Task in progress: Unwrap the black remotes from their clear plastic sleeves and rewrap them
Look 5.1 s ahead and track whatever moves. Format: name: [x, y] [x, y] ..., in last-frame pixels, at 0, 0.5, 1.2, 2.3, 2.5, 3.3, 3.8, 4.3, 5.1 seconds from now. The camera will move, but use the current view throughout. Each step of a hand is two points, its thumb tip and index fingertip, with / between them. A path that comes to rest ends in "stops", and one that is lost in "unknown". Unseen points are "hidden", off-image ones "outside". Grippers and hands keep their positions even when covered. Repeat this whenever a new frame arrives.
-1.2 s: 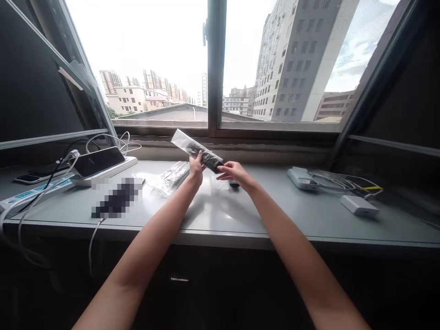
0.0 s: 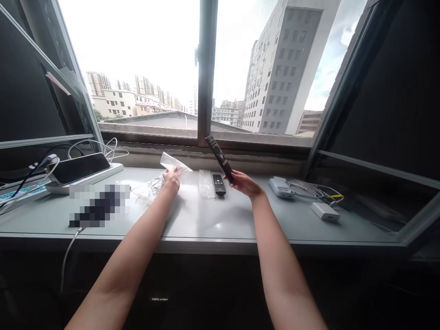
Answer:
black remote: [220, 159] [238, 175] [229, 183] stops
clear plastic sleeve: [176, 166] [201, 175] [203, 183] [206, 185] [204, 185] [205, 185] [206, 185] [205, 185] [205, 188]
black remote: [155, 187] [155, 187] [155, 187] [155, 187] [155, 187] [155, 187] [155, 187] [155, 187] [165, 184]
clear plastic sleeve: [153, 189] [153, 189] [153, 189] [153, 189] [153, 189] [153, 189] [153, 189] [153, 189] [164, 185]
left hand: [177, 168]/[170, 165] [201, 173]/[193, 164] [202, 183]/[204, 175] [202, 181]/[199, 176] [200, 177]/[195, 182] [201, 183]/[198, 190] [202, 184]/[199, 192] [201, 183]/[199, 192] [176, 178]/[171, 175]
right hand: [230, 175]/[225, 173] [235, 181]/[239, 181] [230, 187]/[231, 183] [231, 186]/[232, 184] [231, 186]/[231, 184] [231, 186]/[232, 183] [231, 186]/[231, 184] [230, 186]/[231, 184] [239, 187]/[237, 186]

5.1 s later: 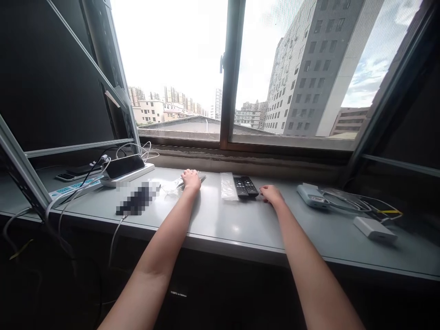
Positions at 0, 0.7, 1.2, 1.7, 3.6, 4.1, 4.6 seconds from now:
black remote: [193, 182] [206, 178] [216, 174] [222, 176] [228, 173] [231, 176] [224, 174]
clear plastic sleeve: [192, 183] [203, 177] [213, 172] [219, 173] [224, 171] [228, 174] [222, 171]
right hand: [262, 191]/[260, 190] [266, 187]/[264, 184] [241, 183]/[234, 178] [234, 182]/[236, 188] [239, 180]/[241, 188] [237, 179]/[242, 189] [238, 179]/[239, 184]

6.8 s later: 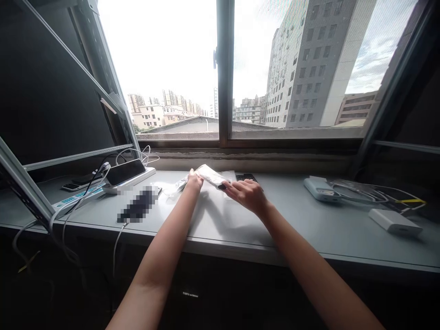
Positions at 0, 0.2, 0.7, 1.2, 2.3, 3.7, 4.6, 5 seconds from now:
black remote: [214, 178] [221, 174] [215, 178] [211, 178] [217, 174] [267, 183] [264, 183] [263, 182]
clear plastic sleeve: [211, 175] [218, 170] [211, 174] [205, 173] [210, 166] [230, 183] stops
left hand: [194, 169]/[201, 169] [202, 170]/[212, 171] [210, 166]/[218, 164] unknown
right hand: [225, 189]/[223, 185] [228, 187]/[224, 184] [226, 191]/[221, 189] [225, 185]/[231, 188] [228, 183]/[232, 196] [275, 183]/[274, 189] [270, 185]/[270, 182] [270, 185]/[270, 183]

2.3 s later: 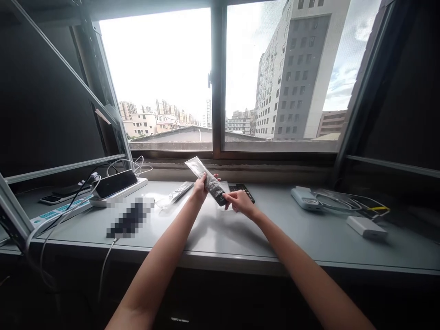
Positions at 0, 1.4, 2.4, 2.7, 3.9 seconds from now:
black remote: [212, 186] [258, 194] stops
clear plastic sleeve: [205, 179] [224, 195] stops
black remote: [179, 192] [179, 192] [179, 192] [179, 192] [190, 191]
clear plastic sleeve: [176, 195] [176, 195] [176, 195] [176, 195] [189, 193]
left hand: [206, 173]/[211, 172] [214, 186]/[211, 181] [218, 188]/[220, 184] [220, 192]/[223, 186] [192, 195]/[189, 190]
right hand: [222, 195]/[226, 207] [266, 194]/[265, 199] [261, 196]/[261, 193] stops

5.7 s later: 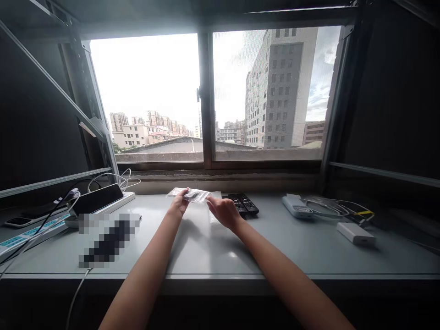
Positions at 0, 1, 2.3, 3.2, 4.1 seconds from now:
black remote: [194, 195] [201, 192] [208, 194] [192, 201] [203, 205]
clear plastic sleeve: [190, 194] [199, 190] [205, 194] [184, 200] [180, 197]
left hand: [189, 190]/[187, 188] [194, 187]/[205, 185] [196, 187]/[207, 187] [170, 196]/[184, 191] [180, 195]/[183, 190]
right hand: [209, 204]/[208, 201] [218, 200]/[219, 205] [224, 199]/[223, 202] [208, 207]/[205, 204] [222, 213]/[216, 210]

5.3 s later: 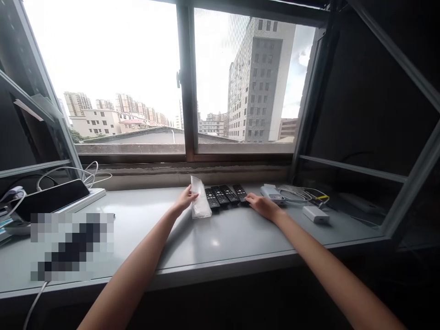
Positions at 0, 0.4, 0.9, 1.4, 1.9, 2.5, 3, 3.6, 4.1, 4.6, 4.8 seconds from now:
black remote: [241, 193] [239, 193] [236, 193] [237, 193] [237, 193] [237, 193] [236, 193] [239, 192] [240, 192] [236, 178] [227, 180]
clear plastic sleeve: [199, 198] [199, 199] [199, 200] [199, 201] [199, 201] [199, 201] [199, 201] [200, 200] [199, 194] [180, 178] [186, 182]
left hand: [199, 195]/[196, 186] [194, 196]/[192, 190] [190, 199]/[188, 189] [183, 194]/[181, 190] [179, 196]/[180, 198] [180, 197]/[181, 199] [194, 190]/[191, 195] [200, 215]/[204, 202] [197, 187]/[195, 189] [174, 172]/[174, 172] [187, 178]/[189, 178]
right hand: [251, 203]/[245, 202] [251, 203]/[243, 200] [251, 200]/[241, 198] [252, 190]/[243, 187] [254, 190]/[247, 189] [251, 193]/[244, 193] [244, 193]/[238, 191] [242, 199]/[241, 196] [246, 196]/[243, 191] [241, 185]/[239, 177] [233, 188]/[230, 180]

